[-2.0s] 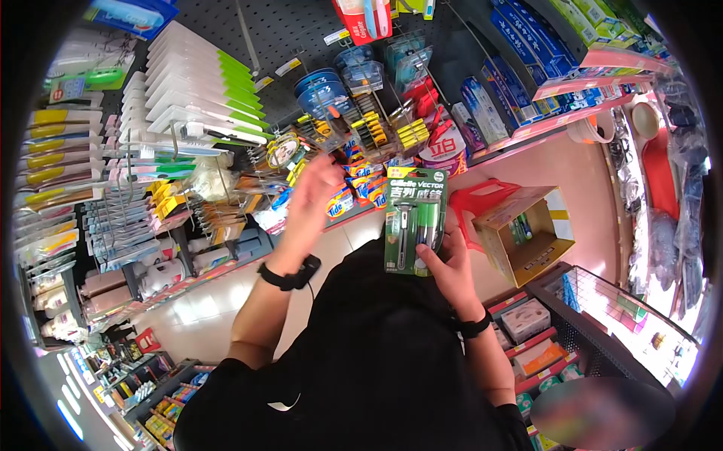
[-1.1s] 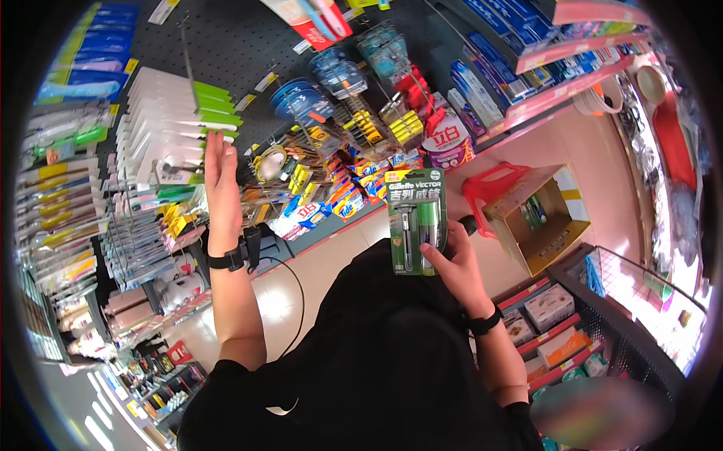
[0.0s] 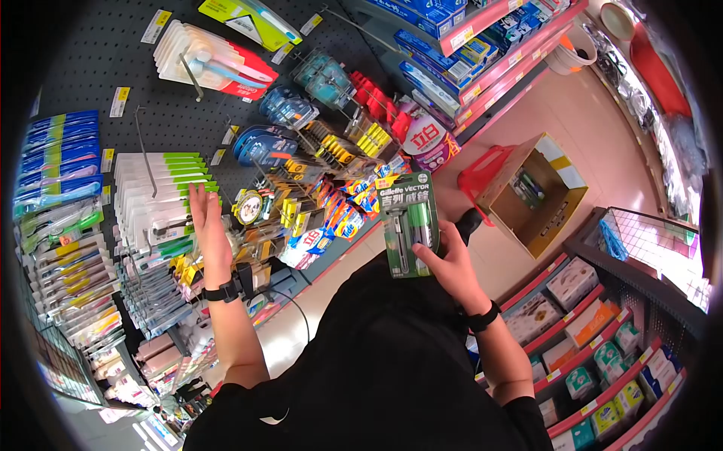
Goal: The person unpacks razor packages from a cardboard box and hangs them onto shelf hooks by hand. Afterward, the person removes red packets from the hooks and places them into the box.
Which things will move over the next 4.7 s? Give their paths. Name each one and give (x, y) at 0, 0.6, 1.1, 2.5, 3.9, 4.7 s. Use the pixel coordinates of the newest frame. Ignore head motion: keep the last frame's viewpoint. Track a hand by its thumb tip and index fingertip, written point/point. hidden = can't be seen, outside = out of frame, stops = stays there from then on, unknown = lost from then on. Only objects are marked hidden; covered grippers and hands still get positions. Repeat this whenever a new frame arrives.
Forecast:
green Gillette Vector razor package: (408, 225) (404, 229) (389, 228) (341, 225) (461, 151) (488, 157)
left hand: (211, 197)/(193, 184) (210, 202)/(198, 186) (274, 220)/(278, 205) (320, 254)/(330, 252) (446, 191)/(448, 201) (463, 190)/(475, 190)
right hand: (417, 247)/(427, 226) (413, 250)/(425, 227) (398, 252)/(412, 227) (364, 255)/(364, 226) (501, 176)/(486, 148) (524, 174)/(505, 158)

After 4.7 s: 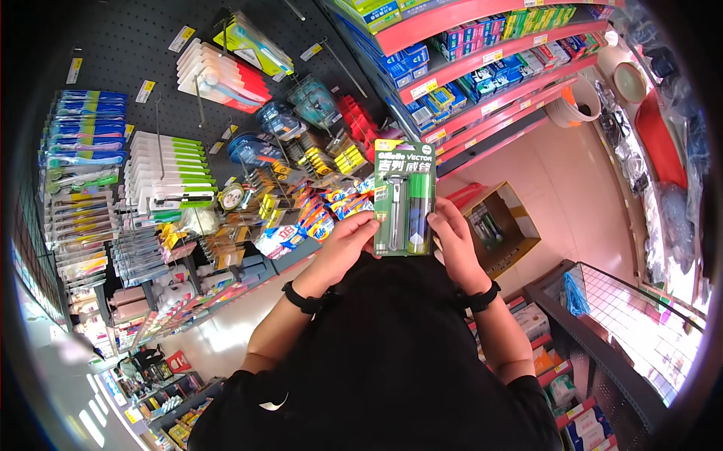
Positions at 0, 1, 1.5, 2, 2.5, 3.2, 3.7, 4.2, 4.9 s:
green Gillette Vector razor package: (404, 198) (430, 210) (392, 176) (373, 134) (374, 128) (377, 132) (371, 128) (364, 110) (351, 80)
left hand: (375, 221)/(389, 222) (401, 225)/(415, 227) (373, 193)/(384, 191) (363, 150)/(371, 149) (363, 147)/(371, 143) (368, 151)/(375, 148) (359, 142)/(366, 145) (348, 115)/(358, 121) (328, 80)/(335, 82)
right hand: (433, 217)/(422, 201) (457, 231)/(450, 212) (420, 189)/(421, 169) (392, 152)/(398, 132) (392, 148)/(398, 124) (395, 153)/(403, 128) (385, 145)/(393, 123) (370, 119)/(383, 105) (357, 97)/(372, 89)

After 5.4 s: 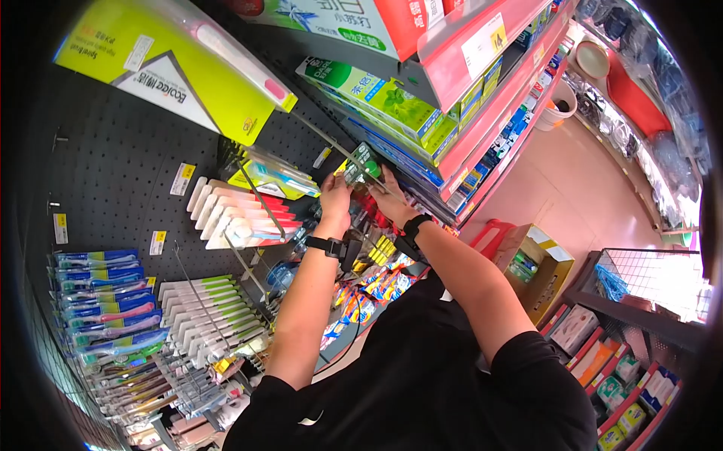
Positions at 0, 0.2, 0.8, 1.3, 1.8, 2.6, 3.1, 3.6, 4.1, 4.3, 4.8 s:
green Gillette Vector razor package: (523, 267) (523, 267) (523, 267) (523, 267) (523, 267) (523, 267) (517, 264) (534, 272) (534, 278) (510, 282) (461, 291)
left hand: (341, 171)/(346, 170) (330, 170)/(331, 168) (333, 169)/(327, 166) (390, 201)/(360, 177) (490, 301)/(495, 291) (489, 300)/(495, 288) (489, 300)/(495, 288) (499, 295)/(501, 288) (513, 294)/(507, 286) (494, 292)/(497, 282) (449, 299)/(456, 291)
right hand: (372, 185)/(385, 163) (365, 185)/(378, 160) (399, 225)/(395, 220) (493, 282)/(491, 277) (514, 291)/(515, 288) (520, 273)/(527, 259) (517, 273)/(524, 265) (532, 274)/(543, 271) (532, 285)/(543, 276) (514, 287)/(523, 272) (484, 300)/(487, 280)

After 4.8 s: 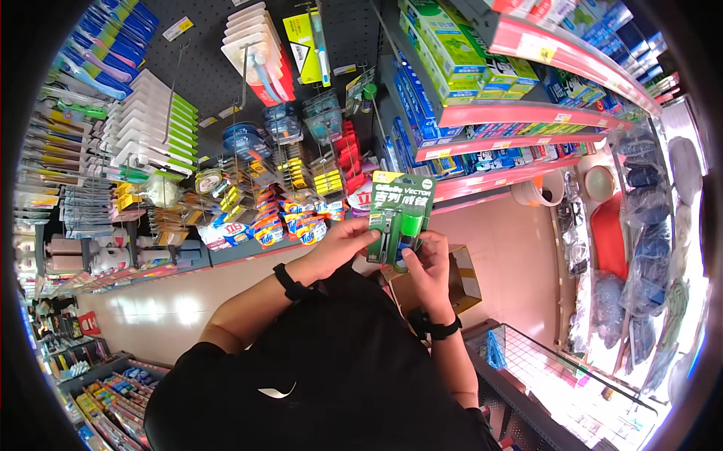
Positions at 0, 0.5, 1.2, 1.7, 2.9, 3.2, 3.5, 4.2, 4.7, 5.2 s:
green Gillette Vector razor package: (399, 219) (376, 198) (380, 169) (380, 144) (380, 127) (374, 123) stops
left hand: (377, 232)/(385, 231) (359, 206)/(367, 210) (362, 179)/(364, 188) (365, 159)/(361, 144) (368, 143)/(364, 131) (362, 149)/(362, 137) (343, 195)/(349, 197) (284, 279)/(284, 285) (283, 295)/(283, 300) (257, 305)/(260, 308)
right hand: (406, 252)/(419, 236) (388, 224)/(400, 210) (385, 193)/(398, 181) (380, 167)/(392, 155) (378, 149)/(390, 138) (378, 166)/(388, 159) (395, 223)/(394, 220) (399, 312)/(402, 309) (397, 316)/(402, 307) (396, 315)/(400, 314)

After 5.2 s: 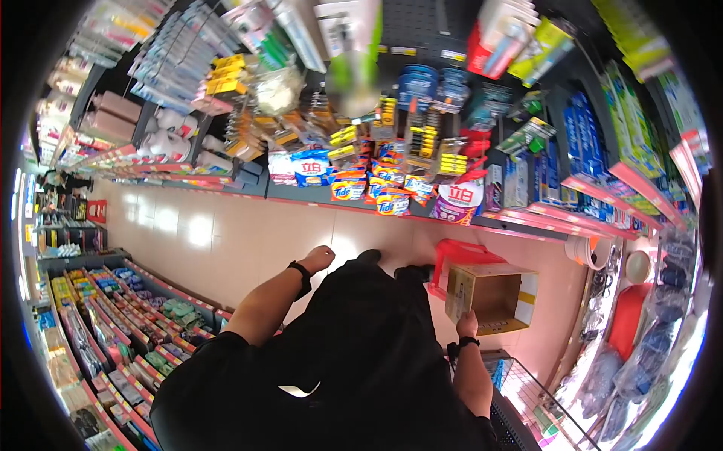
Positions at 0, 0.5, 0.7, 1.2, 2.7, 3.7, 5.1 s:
open cardboard box with yellow tape: (491, 299) (428, 299) (416, 300) (424, 307) (457, 320) (421, 294) (356, 324)
left hand: (332, 255)/(332, 260) (274, 280)/(276, 285) (288, 272)/(289, 275) (289, 251)/(290, 257) (298, 269)/(299, 273) (276, 238)/(278, 242) (270, 249)/(271, 252)
right hand: (464, 311)/(465, 312) (449, 314)/(453, 311) (442, 316)/(445, 315) (441, 325)/(443, 328) (432, 319)/(437, 320) (429, 316)/(434, 317) (358, 335)/(364, 334)

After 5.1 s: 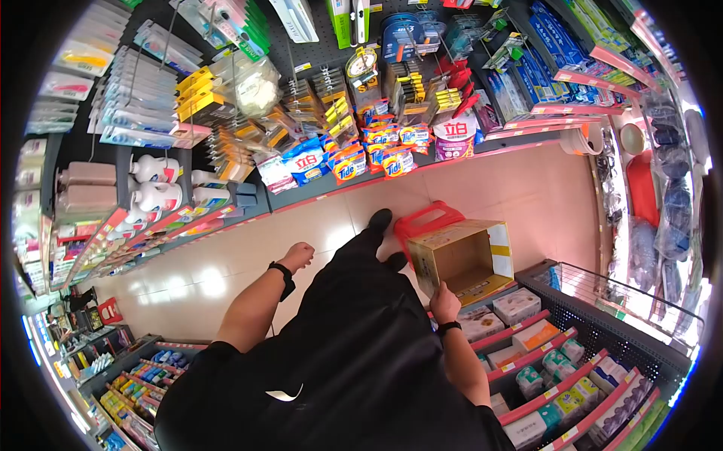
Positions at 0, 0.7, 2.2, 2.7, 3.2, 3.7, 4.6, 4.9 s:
open cardboard box with yellow tape: (461, 263) (463, 268) (423, 275) (459, 279) (466, 272) (469, 259) (536, 224) (556, 188)
left hand: (312, 250)/(313, 253) (294, 300)/(296, 301) (248, 250)/(250, 252) (256, 259)/(257, 260) (258, 291)/(257, 295) (302, 189)/(303, 194) (316, 193)/(318, 198) (351, 198)/(352, 203)
right hand: (437, 291)/(441, 287) (433, 292)/(437, 285) (400, 302)/(407, 298) (435, 305)/(438, 300) (436, 292)/(440, 285) (448, 279)/(451, 277) (519, 236)/(522, 236) (544, 201)/(546, 197)

